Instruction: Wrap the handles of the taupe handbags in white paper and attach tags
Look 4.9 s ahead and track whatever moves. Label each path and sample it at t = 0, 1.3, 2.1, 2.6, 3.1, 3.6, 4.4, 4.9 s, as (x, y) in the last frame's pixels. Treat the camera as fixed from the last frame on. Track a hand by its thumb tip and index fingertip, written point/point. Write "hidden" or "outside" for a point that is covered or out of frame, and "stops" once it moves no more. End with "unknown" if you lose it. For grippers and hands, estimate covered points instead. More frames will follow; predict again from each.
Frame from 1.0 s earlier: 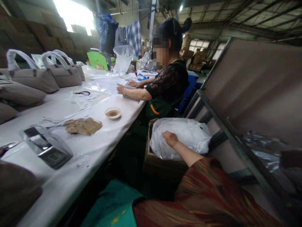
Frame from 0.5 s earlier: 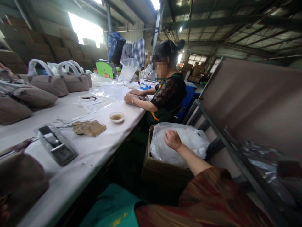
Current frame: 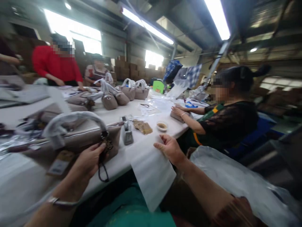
white wrapping paper sheet: (151, 170) (112, 158) (106, 158) (107, 153) (110, 160) (116, 157) (118, 159) (114, 166)
right hand: (156, 141)/(158, 139) (113, 142)/(110, 140) (104, 143)/(104, 140) (105, 145)/(104, 146) (106, 144)/(105, 148) (124, 169)/(120, 171) (132, 155)/(126, 151) (115, 142)/(115, 143)

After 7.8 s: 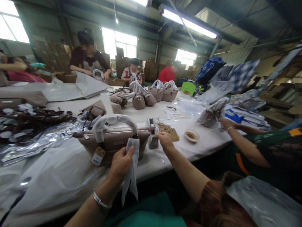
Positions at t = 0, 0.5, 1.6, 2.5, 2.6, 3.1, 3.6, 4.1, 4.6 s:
left hand: (136, 146)/(136, 152) (135, 147)/(136, 152) (134, 150)/(134, 155) (136, 149)/(136, 155) (136, 148)/(137, 153) (136, 148)/(135, 152) (130, 158)/(135, 158) (134, 180)/(136, 179) (129, 182)/(136, 181)
right hand: (156, 135)/(156, 136) (155, 147)/(155, 150) (130, 144)/(139, 150) (139, 148)/(143, 154) (142, 150)/(144, 154) (134, 148)/(137, 156) (136, 148)/(140, 158) (140, 170)/(135, 179) (131, 177)/(132, 181)

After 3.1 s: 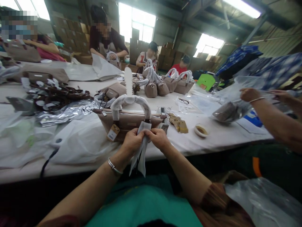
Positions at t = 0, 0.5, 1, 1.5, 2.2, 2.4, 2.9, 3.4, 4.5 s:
white wrapping paper sheet: (142, 148) (142, 148) (144, 149) (141, 148) (142, 148) (142, 146) (141, 146) (141, 145) (141, 141)
left hand: (148, 130)/(146, 134) (142, 137)/(145, 139) (143, 156)/(144, 157) (139, 157)/(144, 158) (142, 156)/(142, 160) (142, 154)/(142, 157) (141, 153)/(141, 156) (140, 153)/(140, 156) (136, 155)/(137, 158)
right hand: (145, 130)/(147, 138) (147, 130)/(150, 140) (149, 149)/(144, 156) (141, 154)/(140, 158) (147, 143)/(145, 144) (170, 123)/(169, 125) (167, 125)/(166, 127) (162, 138)/(161, 140) (136, 150)/(138, 156)

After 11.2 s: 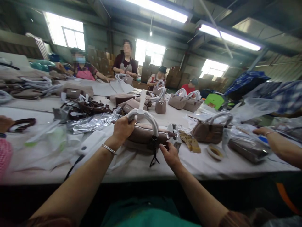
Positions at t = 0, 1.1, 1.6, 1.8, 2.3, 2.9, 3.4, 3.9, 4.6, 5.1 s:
brown cardboard hang tag: hidden hidden hidden (186, 132) (191, 133) (164, 176) (156, 165) hidden hidden (133, 152)
right hand: (161, 144)/(162, 142) (192, 138)/(189, 138) unknown

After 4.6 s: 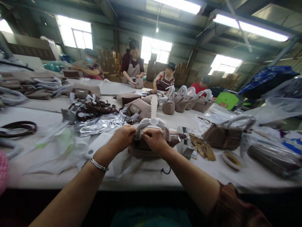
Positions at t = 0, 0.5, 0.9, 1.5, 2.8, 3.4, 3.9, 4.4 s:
brown cardboard hang tag: hidden (142, 160) (138, 157) (138, 158) (141, 152) (143, 154) stops
left hand: (136, 134)/(138, 137) (134, 148)/(133, 149) (137, 148)/(139, 150) (137, 147)/(138, 149) (138, 144)/(141, 143) (138, 144)/(141, 145) stops
right hand: (144, 135)/(143, 140) (145, 145)/(143, 147) (142, 140)/(142, 140) (143, 145)/(141, 147) (143, 139)/(144, 142) stops

